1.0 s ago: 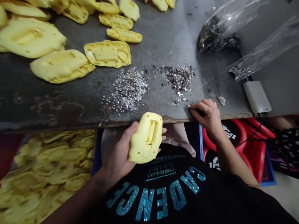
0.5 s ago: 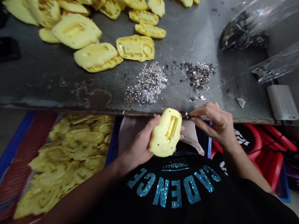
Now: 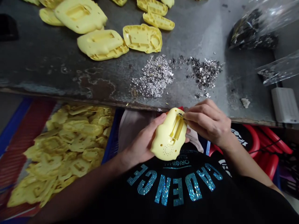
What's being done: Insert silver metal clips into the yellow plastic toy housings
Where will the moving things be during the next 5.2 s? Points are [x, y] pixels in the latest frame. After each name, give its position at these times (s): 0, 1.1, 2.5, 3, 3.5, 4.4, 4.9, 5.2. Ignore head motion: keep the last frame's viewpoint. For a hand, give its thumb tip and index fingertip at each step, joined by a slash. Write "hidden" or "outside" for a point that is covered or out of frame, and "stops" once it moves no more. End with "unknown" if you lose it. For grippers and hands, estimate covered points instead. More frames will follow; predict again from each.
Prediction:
yellow plastic toy housing: [170, 134] [172, 137] [171, 132] [168, 139] [163, 136] [154, 132] [164, 136] [165, 134]
small silver metal clip: hidden hidden hidden hidden [162, 124] [156, 119] hidden hidden
left hand: [169, 113]/[184, 117] [173, 115]/[187, 116] [169, 134]/[174, 117] [150, 132]/[165, 120] unknown
right hand: [185, 122]/[183, 118] [188, 127]/[182, 122] [182, 123]/[182, 115] [177, 127]/[178, 119] [158, 123]/[158, 120] [161, 120]/[165, 120] [167, 125]/[170, 125] [169, 124]/[172, 125]

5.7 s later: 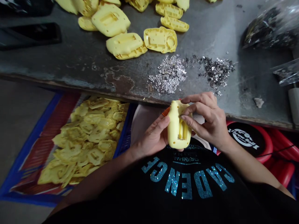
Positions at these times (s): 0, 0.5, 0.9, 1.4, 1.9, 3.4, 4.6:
yellow plastic toy housing: [179, 125] [181, 126] [180, 126] [180, 127] [182, 129] [184, 128] [183, 115]
left hand: [169, 114]/[180, 105] [171, 116]/[182, 106] [170, 113]/[186, 109] [171, 113]/[185, 109] [173, 114]/[185, 110] [177, 119]/[184, 104] [177, 120]/[177, 111]
right hand: [182, 116]/[185, 117] [185, 119]/[187, 120] [192, 122]/[186, 115] [195, 128]/[185, 119] [198, 123]/[188, 119] [192, 123]/[194, 120] [186, 116]/[189, 95]

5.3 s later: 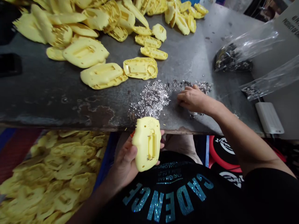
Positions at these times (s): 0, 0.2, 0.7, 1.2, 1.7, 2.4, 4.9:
yellow plastic toy housing: [148, 143] [148, 145] [145, 141] [159, 155] [162, 162] [164, 158] hidden
yellow plastic toy housing: [140, 68] [140, 68] [140, 68] [140, 68] [140, 68] [140, 68] [144, 159]
small silver metal clip: hidden hidden hidden [165, 145] [166, 153] hidden hidden
left hand: [136, 143]/[151, 127] [136, 144]/[152, 129] [131, 134]/[157, 128] [146, 148]/[164, 139] [150, 154]/[171, 141] [155, 158]/[164, 139] [145, 153]/[162, 154]
right hand: [180, 102]/[180, 105] [178, 105]/[177, 107] [175, 113]/[174, 113] [170, 149]/[168, 148] [173, 161]/[168, 158] [173, 153]/[169, 139] [193, 118]/[193, 118]

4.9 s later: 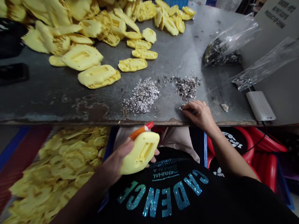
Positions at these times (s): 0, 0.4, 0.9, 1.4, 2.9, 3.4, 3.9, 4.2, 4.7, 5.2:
yellow plastic toy housing: [140, 152] [144, 139] [153, 138] [151, 145] [156, 139] [130, 132] [105, 124] [129, 129] [148, 133] [152, 138]
small silver metal clip: [181, 108] [178, 110] [171, 115] [155, 124] hidden hidden hidden hidden hidden hidden
small silver metal clip: hidden hidden hidden hidden hidden hidden hidden [156, 107] [161, 110] [155, 129]
left hand: [135, 141]/[153, 143] [136, 126]/[153, 123] [141, 124]/[160, 120] [143, 126]/[162, 127] [155, 150]/[159, 131] unknown
right hand: [184, 110]/[184, 111] [182, 111]/[183, 112] [173, 117]/[173, 117] [161, 131]/[157, 129] [163, 133]/[160, 126] [149, 138]/[149, 130] [156, 109]/[156, 110] [157, 106]/[158, 109] [162, 111]/[162, 111] [155, 130]/[158, 127]

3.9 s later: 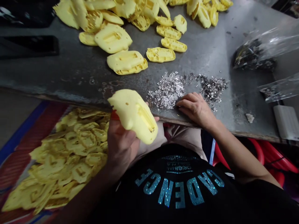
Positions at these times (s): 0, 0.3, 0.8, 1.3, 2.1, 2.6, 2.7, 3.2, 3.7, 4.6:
yellow plastic toy housing: [134, 115] [154, 123] [174, 132] [179, 139] [180, 137] [179, 136] [180, 136] [182, 137] [182, 135] hidden
small silver metal clip: hidden [179, 105] [191, 111] [189, 131] hidden hidden hidden hidden hidden hidden
left hand: [133, 128]/[130, 102] [143, 120]/[160, 112] [164, 124]/[181, 123] [170, 129]/[187, 130] [172, 129]/[183, 125] [170, 126]/[187, 126] [171, 127]/[187, 126] [174, 130]/[185, 124] [177, 131]/[181, 124] unknown
right hand: [179, 107]/[178, 107] [181, 104]/[180, 106] [192, 111]/[190, 112] [190, 133]/[191, 130] [182, 129]/[189, 126] [192, 130]/[182, 131] [192, 134]/[182, 132] [189, 134]/[190, 132] [186, 132]/[187, 133] [202, 113]/[198, 113]

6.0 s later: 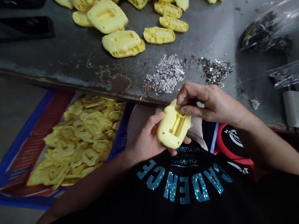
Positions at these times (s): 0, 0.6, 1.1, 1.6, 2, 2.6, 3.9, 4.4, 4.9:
yellow plastic toy housing: [174, 124] [174, 122] [176, 118] [175, 112] [168, 107] [162, 99] [175, 114] [176, 114] [145, 106]
small silver metal clip: hidden hidden hidden hidden hidden [183, 84] [182, 102] hidden hidden
left hand: [163, 109]/[185, 114] [164, 109]/[184, 113] [169, 122]/[174, 107] [168, 122]/[172, 115] [160, 110]/[166, 94] [146, 87]/[172, 94] [161, 101]/[183, 105] [178, 128]/[175, 103] [141, 119]/[141, 108]
right hand: [180, 110]/[181, 109] [182, 106]/[186, 106] [179, 116]/[178, 96] [182, 108]/[184, 87] [189, 85]/[186, 73] [187, 83]/[186, 84] [190, 107]/[184, 108] [178, 111]/[176, 91] [150, 97]/[140, 80]

